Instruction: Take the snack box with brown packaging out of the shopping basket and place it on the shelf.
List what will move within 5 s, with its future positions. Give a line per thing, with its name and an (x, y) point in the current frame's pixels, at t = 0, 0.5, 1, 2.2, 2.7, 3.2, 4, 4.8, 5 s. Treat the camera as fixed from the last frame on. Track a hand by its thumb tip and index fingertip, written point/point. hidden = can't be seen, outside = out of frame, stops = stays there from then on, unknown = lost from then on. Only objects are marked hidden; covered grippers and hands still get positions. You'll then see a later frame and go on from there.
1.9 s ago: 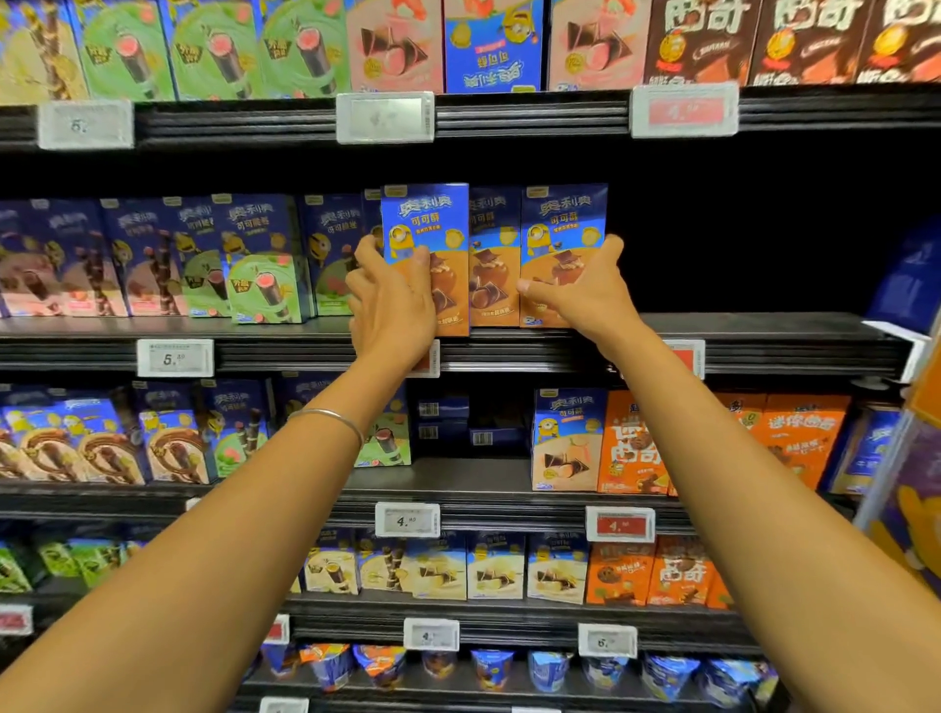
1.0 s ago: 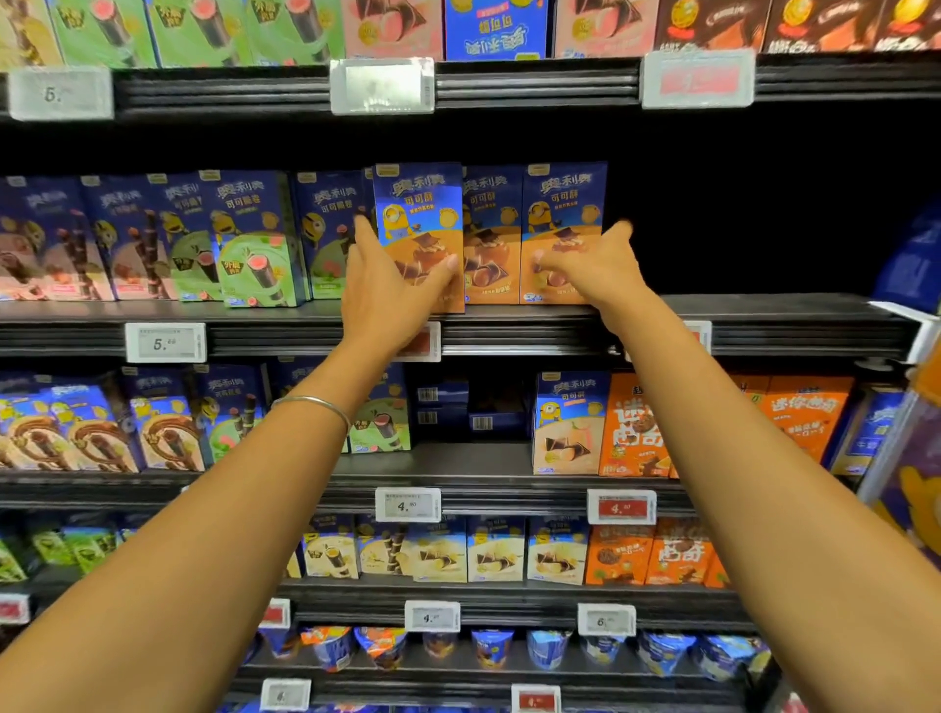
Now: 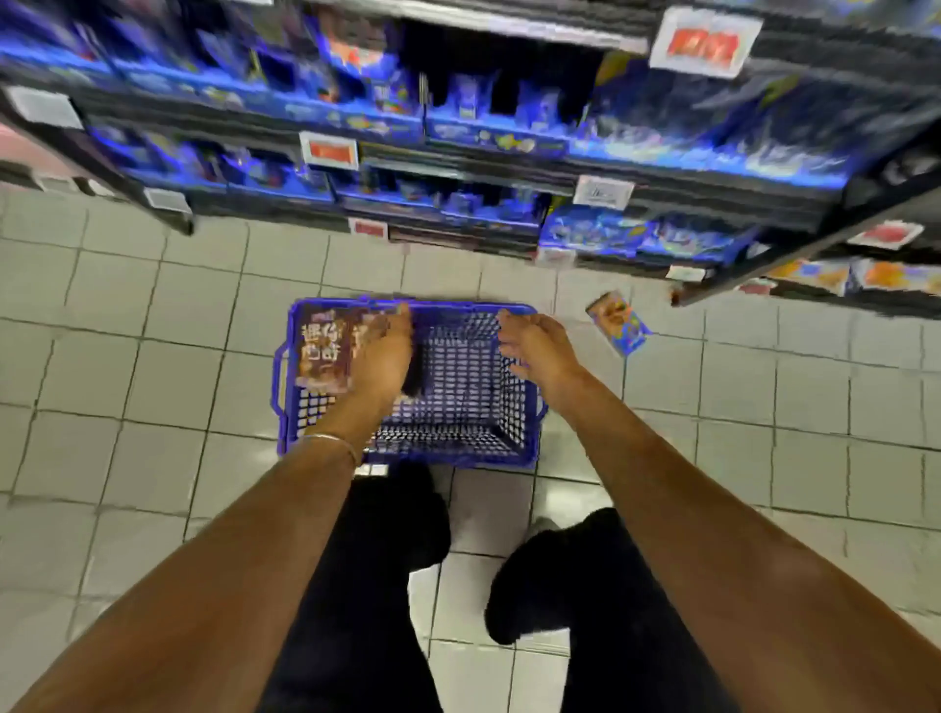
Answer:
orange and blue Oreo box: (617, 323) (617, 323) (617, 323) (600, 326) (586, 309) (426, 335) (417, 335) (433, 334) (428, 334)
brown mini cookie box: (365, 338) (365, 338) (365, 338) (365, 338) (365, 338) (365, 338) (372, 332) (385, 341) (387, 337)
left hand: (409, 312)/(419, 330) (407, 367)/(343, 338) (419, 370)/(356, 344) (421, 350)/(374, 320) (426, 350)/(370, 326) (393, 336)/(412, 336) (393, 357)/(373, 366) (420, 360)/(394, 362) (419, 361)/(384, 358)
right hand: (499, 318)/(505, 332) (451, 369)/(452, 373) (439, 376)/(446, 376) (580, 359)/(616, 337) (575, 327)/(595, 320) (462, 362)/(463, 314) (410, 356)/(414, 350) stops

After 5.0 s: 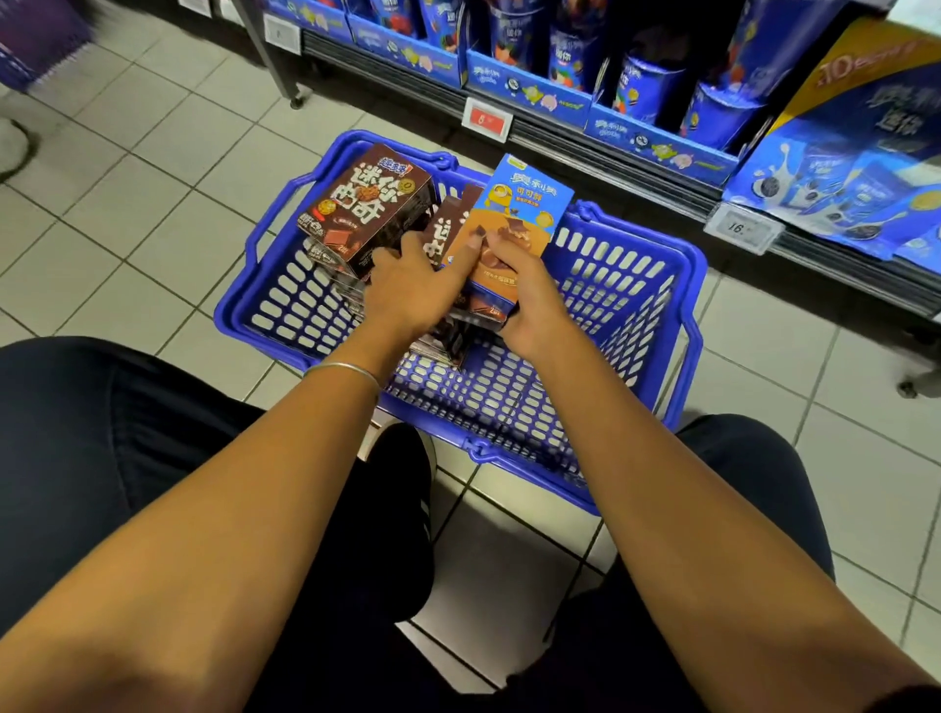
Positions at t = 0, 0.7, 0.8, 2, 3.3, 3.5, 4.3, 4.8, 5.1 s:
orange and blue Oreo box: (510, 235) (515, 212) (523, 177) hidden hidden hidden hidden hidden hidden
brown mini cookie box: (450, 229) (459, 186) (461, 148) hidden hidden hidden hidden hidden hidden
left hand: (481, 237)/(431, 245) (478, 151)/(474, 208) (480, 133)/(473, 187) unknown
right hand: (479, 242)/(471, 246) (497, 239)/(482, 234) (502, 218)/(486, 209) unknown

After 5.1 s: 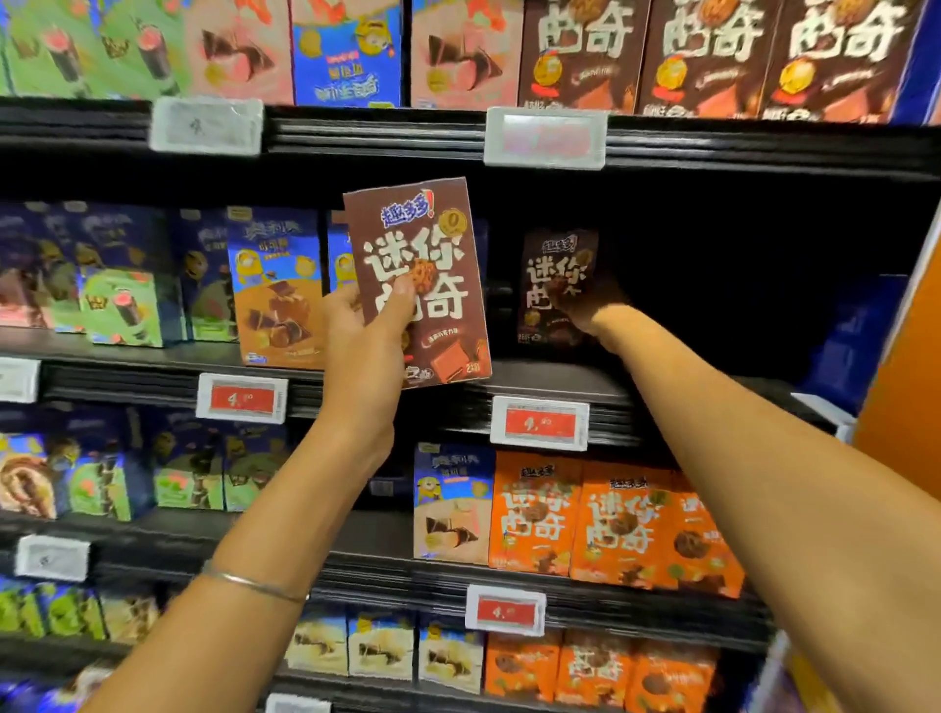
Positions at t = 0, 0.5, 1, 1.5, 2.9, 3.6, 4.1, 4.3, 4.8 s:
brown mini cookie box: (557, 288) (542, 286) (544, 275) (546, 262) (567, 260) hidden hidden hidden hidden
brown mini cookie box: (419, 284) (459, 290) (579, 298) (620, 293) (609, 291) hidden hidden hidden hidden
left hand: (401, 278)/(379, 281) (442, 285)/(422, 282) (552, 310)/(496, 271) (586, 309)/(566, 275) (570, 259)/(561, 226) outside outside outside outside
right hand: (543, 285)/(578, 272) (550, 263)/(566, 264) (595, 306)/(623, 274) (624, 289)/(640, 276) (631, 276)/(627, 277) outside outside outside outside

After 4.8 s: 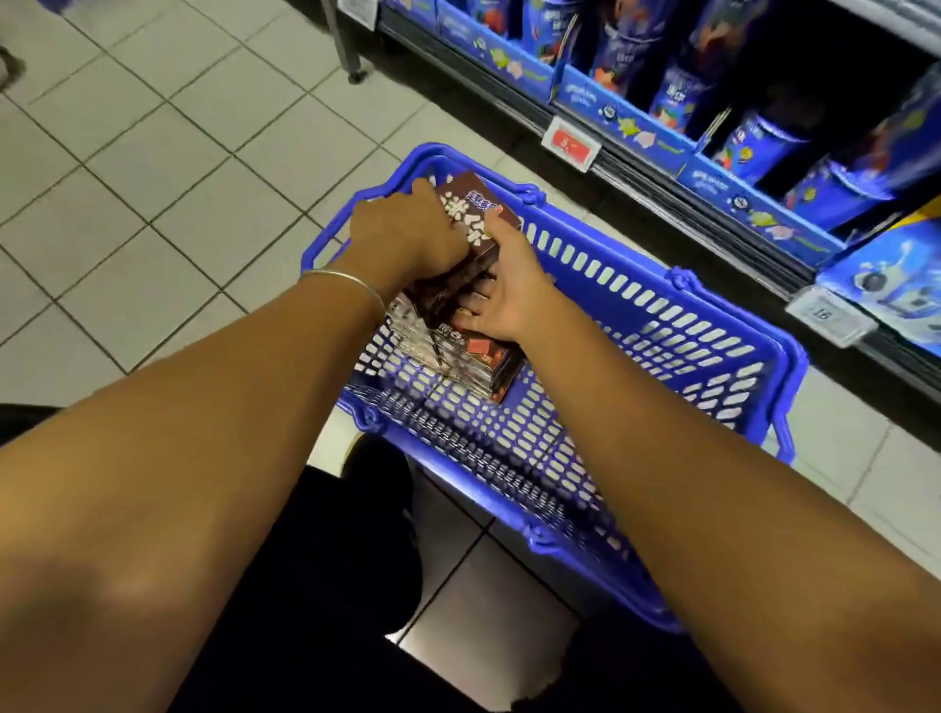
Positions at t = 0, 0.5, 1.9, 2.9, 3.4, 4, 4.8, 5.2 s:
brown mini cookie box: (482, 338) (482, 338) (508, 304) (489, 302) (493, 254) (535, 311) (701, 137) (709, 85)
brown mini cookie box: hidden hidden hidden hidden hidden (504, 385) (623, 279) (665, 158)
brown mini cookie box: (463, 228) (463, 269) (456, 244) (441, 231) (431, 240) (445, 243) (557, 225) (607, 214)
brown mini cookie box: hidden hidden (391, 202) (368, 186) (362, 195) (378, 196) hidden hidden
left hand: (464, 224)/(419, 203) (481, 262)/(446, 254) (478, 227)/(471, 243) (462, 207)/(455, 228) (455, 220)/(446, 238) (466, 224)/(454, 238) (608, 160)/(577, 196) outside/(641, 138)
right hand: (476, 212)/(451, 257) (483, 232)/(468, 268) (481, 296)/(489, 317) (481, 331)/(503, 324) (468, 271)/(510, 284) (518, 338)/(534, 354) (760, 181)/(699, 169) (779, 63)/(722, 67)

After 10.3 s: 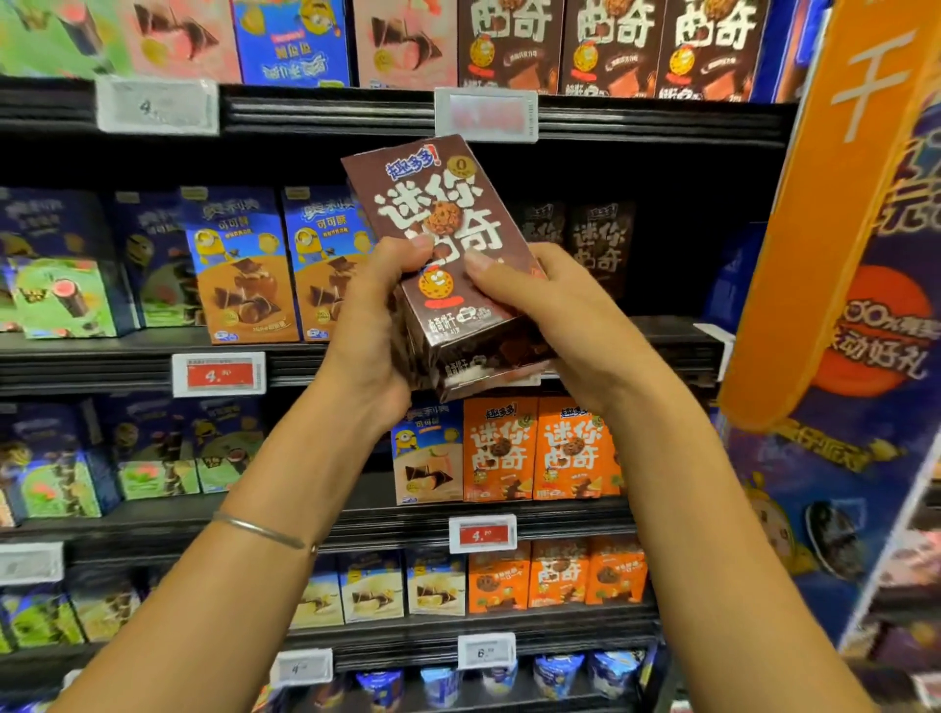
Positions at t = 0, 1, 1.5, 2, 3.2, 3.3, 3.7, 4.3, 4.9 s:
brown mini cookie box: (445, 244) (543, 247) (494, 253) (499, 239) (476, 247) stops
brown mini cookie box: (493, 375) (418, 330) (430, 316) (441, 307) (536, 261) stops
brown mini cookie box: hidden hidden hidden hidden (412, 256) (412, 253) (385, 264) (388, 275) (398, 282)
left hand: (437, 251)/(464, 251) (397, 282)/(387, 278) (411, 273)/(408, 273) (427, 272)/(417, 270) (404, 241)/(351, 206) (401, 238)/(348, 203) (370, 255)/(319, 219) (370, 265)/(323, 224) (382, 277)/(338, 241)
right hand: (463, 254)/(479, 262) (556, 267)/(568, 261) (516, 275)/(521, 290) (499, 280)/(507, 288) (555, 251)/(574, 250) (560, 254)/(576, 255) (564, 266)/(572, 269) (577, 263)/(580, 270) (566, 254)/(581, 248)

